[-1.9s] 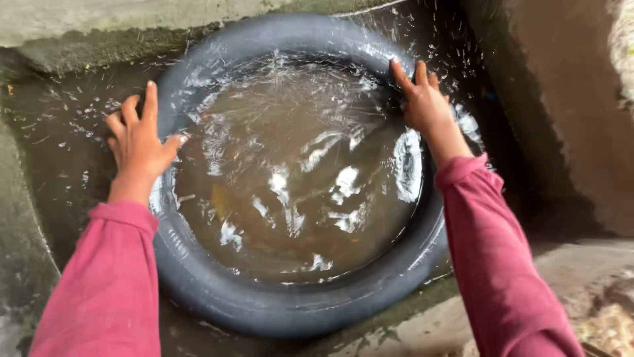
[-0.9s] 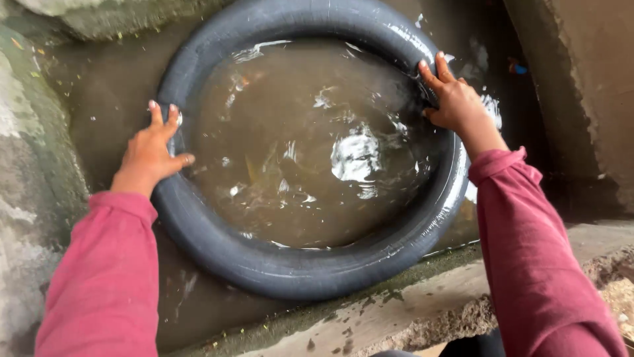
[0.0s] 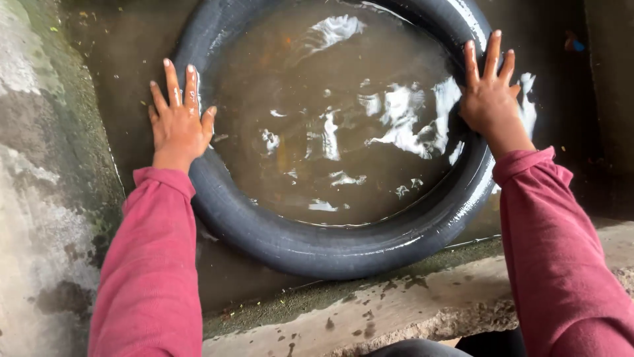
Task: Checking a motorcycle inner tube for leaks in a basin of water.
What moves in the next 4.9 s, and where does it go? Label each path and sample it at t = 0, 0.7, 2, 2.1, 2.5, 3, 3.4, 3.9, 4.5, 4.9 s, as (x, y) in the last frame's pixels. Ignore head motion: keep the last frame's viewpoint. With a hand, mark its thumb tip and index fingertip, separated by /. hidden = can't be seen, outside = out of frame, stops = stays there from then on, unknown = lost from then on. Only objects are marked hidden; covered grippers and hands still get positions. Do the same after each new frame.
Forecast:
black rubber inner tube: (339, 111) (337, 108) (347, 125) (341, 127) (345, 118) (336, 107) (346, 102) (331, 106) (347, 111) (354, 109)
left hand: (213, 111)/(190, 67) (180, 100)/(186, 78) (191, 148)/(187, 77) (189, 161)/(182, 78) (189, 179)/(177, 79) (186, 176)/(163, 75) (193, 163)/(170, 69) (174, 167)/(158, 73) (185, 173)/(159, 67) (190, 168)/(170, 63)
right hand: (465, 94)/(469, 45) (461, 76)/(467, 23) (359, 285)/(317, 228) (355, 297)/(309, 261) (355, 276)/(308, 259) (351, 270)/(305, 256) (347, 277)/(284, 232) (183, 248)/(172, 165) (311, 130)/(306, 126) (256, 117)/(243, 108)

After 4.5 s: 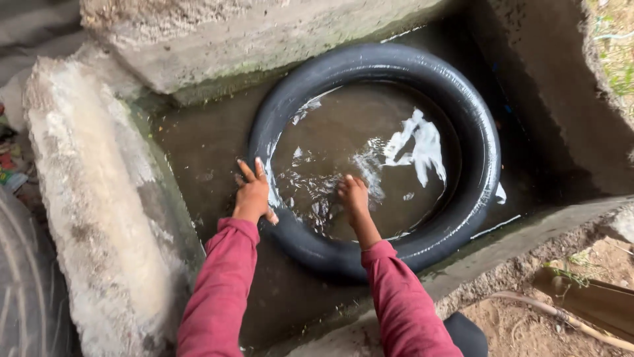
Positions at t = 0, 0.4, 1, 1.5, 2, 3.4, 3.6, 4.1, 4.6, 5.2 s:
black rubber inner tube: (373, 162) (377, 159) (373, 152) (372, 161) (379, 162) (391, 175) (389, 179) (370, 177) (376, 176) (375, 171)
left hand: (275, 222)/(252, 158) (279, 218)/(259, 154) (267, 202)/(259, 143) (263, 174)/(264, 173) (261, 184)/(265, 172) (268, 189)/(264, 188) (302, 229)/(261, 199) (282, 237)/(242, 193) (282, 234)/(249, 189) (278, 216)/(242, 184)
right hand: (348, 178)/(343, 175) (317, 176)/(304, 172) (299, 256)/(286, 209) (292, 258)/(276, 217) (288, 253)/(277, 217) (356, 287)/(321, 251) (357, 286)/(322, 256) (327, 289)/(298, 251) (317, 278)/(300, 233) (470, 181)/(498, 136)

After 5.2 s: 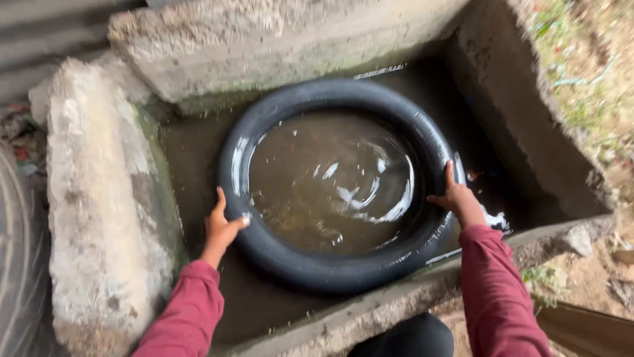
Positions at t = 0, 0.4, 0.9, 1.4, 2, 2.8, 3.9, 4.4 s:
black rubber inner tube: (341, 185) (343, 187) (346, 177) (345, 165) (345, 176) (348, 177) (347, 172) (350, 170)
left hand: (248, 221)/(217, 188) (246, 208)/(223, 177) (246, 199)/(226, 167) (249, 206)/(243, 159) (247, 209)/(244, 169) (255, 221)/(247, 166) stops
right hand: (429, 203)/(453, 163) (417, 223)/(441, 193) (257, 249)/(250, 204) (267, 242)/(256, 215) (278, 266)/(257, 228) (287, 274)/(274, 250) (283, 272)/(273, 248) (270, 270)/(277, 250)

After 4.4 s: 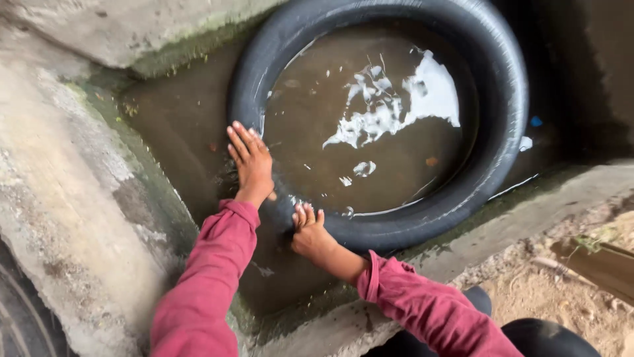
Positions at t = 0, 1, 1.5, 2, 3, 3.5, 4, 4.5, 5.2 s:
black rubber inner tube: (377, 113) (378, 132) (355, 147) (365, 140) (369, 141) (366, 135) (369, 138) (370, 140) (373, 146)
left hand: (270, 192)/(248, 131) (275, 200)/(260, 171) (271, 219)/(226, 214) (294, 232)/(237, 217) (302, 240)/(258, 228) (300, 229)/(247, 222) (303, 236)/(253, 224) (310, 240)/(257, 231) (310, 251)/(262, 237)
right hand: (298, 238)/(301, 214) (360, 249)/(343, 210) (327, 269)/(324, 235) (327, 262)/(328, 222) (351, 263)/(347, 236) (324, 289)/(341, 275) (319, 255)/(327, 249) (323, 258)/(328, 251) (326, 266)/(335, 263)

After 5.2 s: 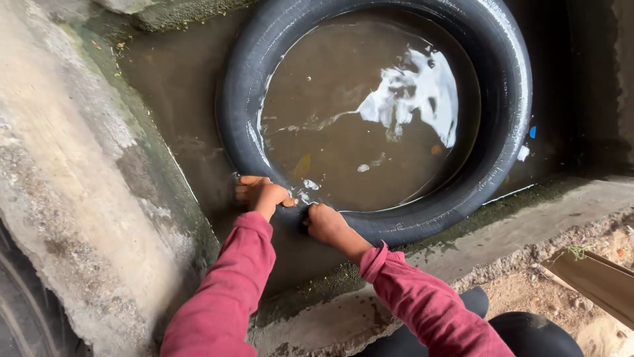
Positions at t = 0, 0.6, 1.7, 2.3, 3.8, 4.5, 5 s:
black rubber inner tube: (374, 104) (373, 95) (366, 104) (379, 91) (379, 97) (366, 97) (359, 108)
left hand: (293, 206)/(242, 185) (290, 196)/(236, 185) (284, 194)/(227, 179) (315, 217)/(240, 193) (307, 203)/(245, 192) (304, 197)/(253, 200) (301, 193)/(256, 206)
right hand: (307, 222)/(316, 220) (307, 218)/(314, 213) (345, 240)/(363, 234) (345, 221)/(352, 212) (349, 216)/(358, 212) (396, 213)/(395, 176) (410, 114)/(418, 118)

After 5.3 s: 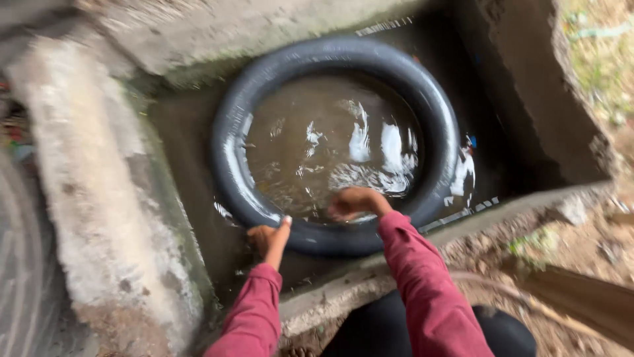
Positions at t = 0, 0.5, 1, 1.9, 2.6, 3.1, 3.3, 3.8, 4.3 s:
black rubber inner tube: (335, 147) (331, 148) (329, 158) (349, 172) (374, 78) (374, 64) (364, 73) (380, 92) (366, 145)
left hand: (289, 217)/(253, 232) (294, 212)/(256, 228) (283, 215)/(238, 239) (302, 185)/(323, 147) (452, 139)/(431, 89) (216, 89)/(111, 44) (212, 88)/(106, 45) (278, 185)/(242, 151) (286, 224)/(249, 187)
right hand: (332, 202)/(329, 213) (391, 211)/(397, 200) (329, 265)/(324, 212) (422, 254)/(397, 175) (547, 121)/outside (549, 126)/(631, 45) (546, 138)/(610, 62) (515, 153)/(531, 123) (489, 172)/(487, 165)

